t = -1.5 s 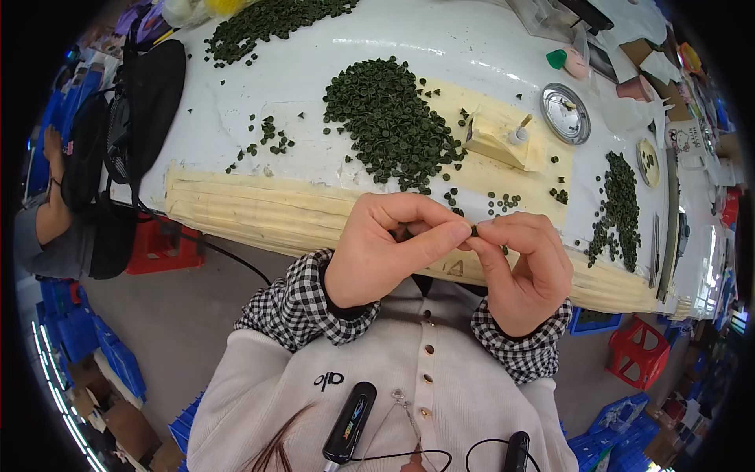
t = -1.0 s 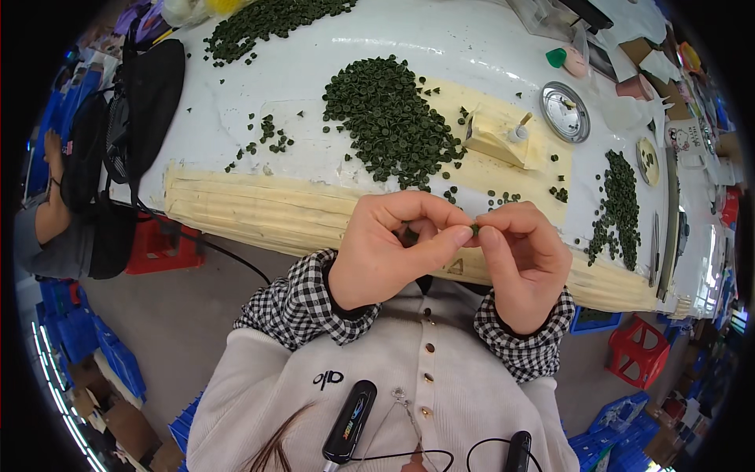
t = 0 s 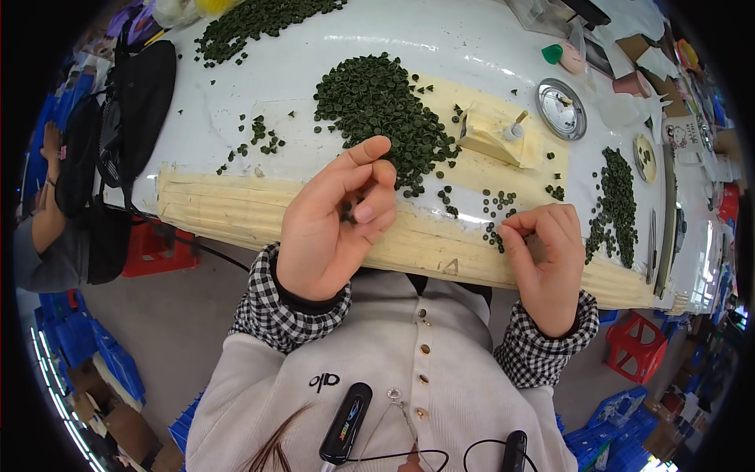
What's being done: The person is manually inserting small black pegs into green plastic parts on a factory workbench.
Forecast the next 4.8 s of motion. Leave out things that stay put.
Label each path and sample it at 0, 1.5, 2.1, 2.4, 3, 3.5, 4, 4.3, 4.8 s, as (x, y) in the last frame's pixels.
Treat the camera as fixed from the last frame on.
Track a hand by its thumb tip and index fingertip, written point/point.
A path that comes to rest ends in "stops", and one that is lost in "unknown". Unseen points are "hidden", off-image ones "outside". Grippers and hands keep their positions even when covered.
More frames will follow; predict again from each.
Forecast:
small green plastic cone: hidden hidden (451, 211) (457, 220) (463, 223) (459, 215) (456, 212) (454, 210) (461, 222)
few green plastic parts: (349, 214) (391, 214) (390, 214) (399, 223) (397, 224) (391, 226) hidden hidden hidden
small black peg: hidden hidden (482, 230) (473, 225) (468, 220) hidden hidden hidden hidden
left hand: (357, 164)/(385, 147) (421, 203)/(442, 201) (430, 218)/(451, 198) (442, 231)/(453, 208) (446, 233)/(454, 216) (438, 230)/(444, 213) (444, 223)/(451, 205) (441, 224)/(453, 203) (445, 229)/(453, 219)
right hand: (510, 232)/(520, 231) (484, 248)/(489, 235) (482, 240)/(484, 225) (479, 233)/(485, 223) (476, 231)/(483, 220) (470, 237)/(473, 220) (470, 240)/(473, 210) (467, 244)/(467, 216) (471, 234)/(475, 218)

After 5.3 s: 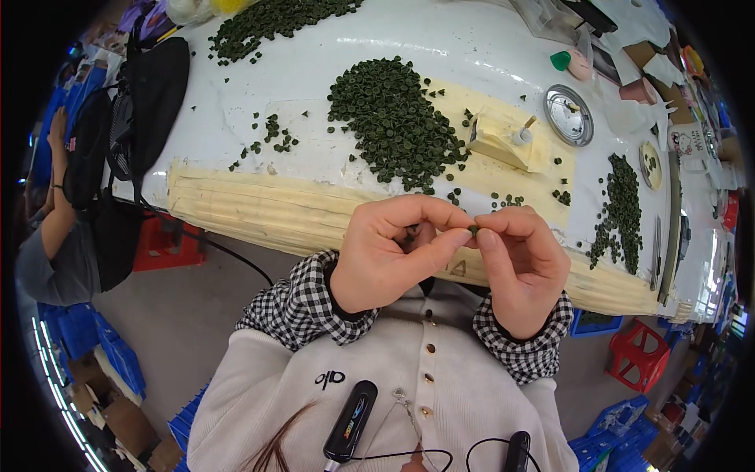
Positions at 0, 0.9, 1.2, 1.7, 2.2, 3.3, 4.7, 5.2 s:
small green plastic cone: hidden hidden hidden hidden hidden hidden (495, 209) (487, 189)
few green plastic parts: (409, 237) (370, 199) (364, 197) (411, 230) (441, 244) hidden hidden hidden
left hand: (455, 240)/(461, 226) (384, 159)/(404, 162) (361, 178)/(375, 139) (390, 162)/(460, 175) (440, 211)/(480, 214) (414, 130)/(449, 141) (481, 215)/(495, 198) (469, 202)/(483, 183)
right hand: (482, 236)/(483, 221) (538, 228)/(544, 223) (510, 237)/(523, 233) (464, 279)/(466, 262) (522, 228)/(531, 214) (591, 197)/(601, 196) (510, 215)/(517, 204) (491, 224)/(497, 198)

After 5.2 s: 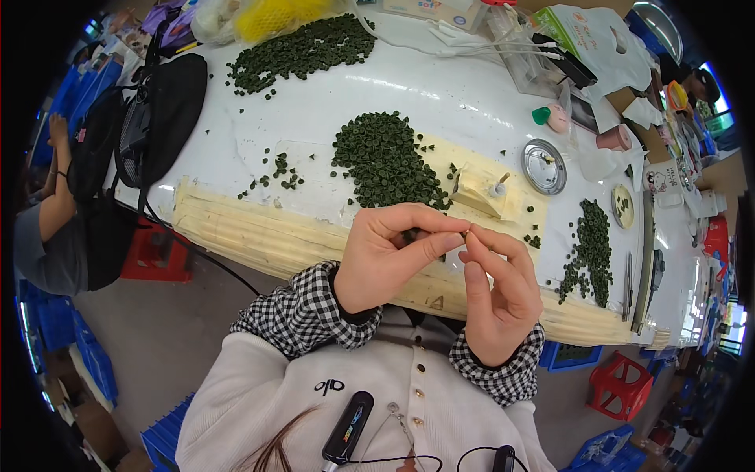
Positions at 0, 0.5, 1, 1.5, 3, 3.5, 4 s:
small green plastic cone: (464, 235) (471, 259) (473, 258) (471, 257) hidden hidden hidden
few green plastic parts: hidden (419, 246) hidden hidden (350, 203) (373, 224) hidden
left hand: (447, 245)/(460, 229) (457, 261)/(461, 254) (453, 266)/(461, 257) (454, 266)/(461, 252) (388, 196)/(392, 186) (364, 186)/(394, 192) (434, 230)/(456, 221)
right hand: (466, 264)/(471, 243) (470, 272)/(480, 258) (481, 260)/(484, 245) (478, 263)/(482, 249) (514, 256)/(520, 251) (498, 253)/(505, 254) (500, 266)/(503, 255)

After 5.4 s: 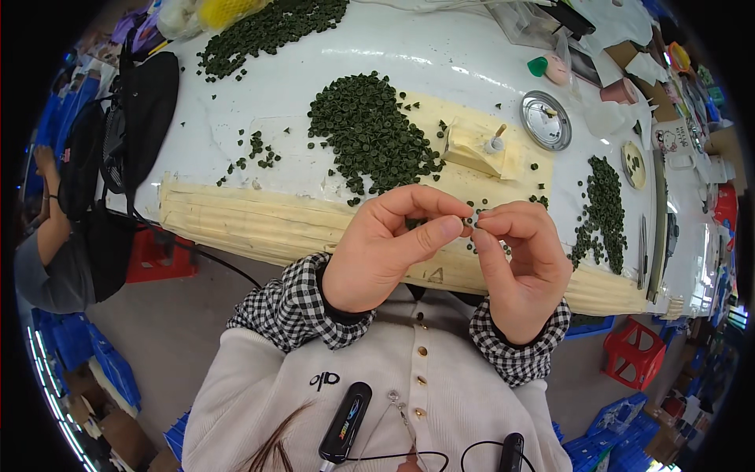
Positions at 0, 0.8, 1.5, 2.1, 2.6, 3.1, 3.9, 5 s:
few green plastic parts: (414, 223) (403, 226) (399, 224) (397, 223) (403, 237) hidden hidden hidden
left hand: (451, 222)/(463, 211) (456, 238)/(459, 211) (452, 248)/(452, 218) (446, 229)/(450, 223) (447, 245)/(454, 237) (445, 240)/(450, 234) (220, 154)/(197, 170) (269, 124)/(255, 130)
right hand: (478, 237)/(489, 226) (476, 233)/(484, 221) (476, 251)/(475, 229) (479, 246)/(477, 227) (475, 241)/(477, 226) (469, 239)/(470, 221) (491, 272)/(490, 250) (470, 280)/(471, 263)

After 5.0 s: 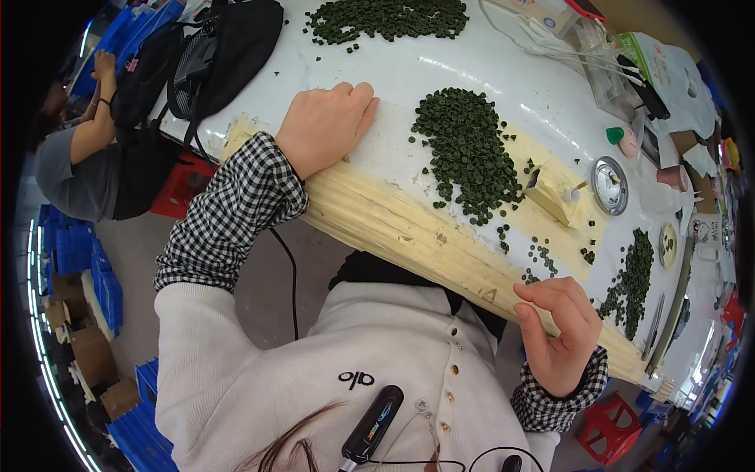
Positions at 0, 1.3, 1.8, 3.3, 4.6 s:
handful of green plastic parts: hidden (327, 131) hidden (255, 151) (265, 135)
left hand: (370, 104)/(353, 105) (250, 94)/(238, 117) (236, 118)/(225, 133) (236, 127)/(239, 118) (258, 108)/(255, 100)
right hand: (522, 306)/(529, 290) (378, 132)/(376, 125) (329, 157)/(323, 152) (329, 139)/(328, 141) (336, 91)/(339, 92)

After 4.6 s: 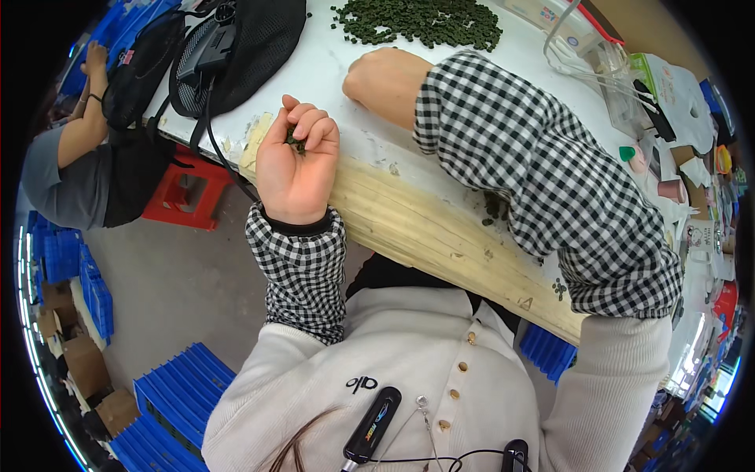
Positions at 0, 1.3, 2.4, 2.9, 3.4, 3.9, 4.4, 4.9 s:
small green plastic cone: hidden hidden (543, 228) (532, 215) (536, 221) (545, 247) (557, 256) hidden
handful of green plastic parts: (295, 140) hidden (497, 226) (488, 216) (491, 221) (495, 237) (503, 248) hidden
small black peg: hidden hidden hidden hidden hidden (578, 253) (562, 256) hidden
left hand: (285, 108)/(284, 100) (556, 294)/(558, 294) (535, 227)/(545, 229) (525, 215)/(536, 213) (530, 221)/(539, 220) (539, 253)/(540, 243) (543, 268)/(555, 249) (533, 259)/(561, 248)
right hand: (370, 96)/(372, 96) (569, 299)/(575, 277) (566, 276)/(576, 271) (561, 273)/(569, 266) (568, 266)/(571, 257) (583, 263)/(590, 257) (566, 263)/(576, 258) (565, 260)/(572, 258)

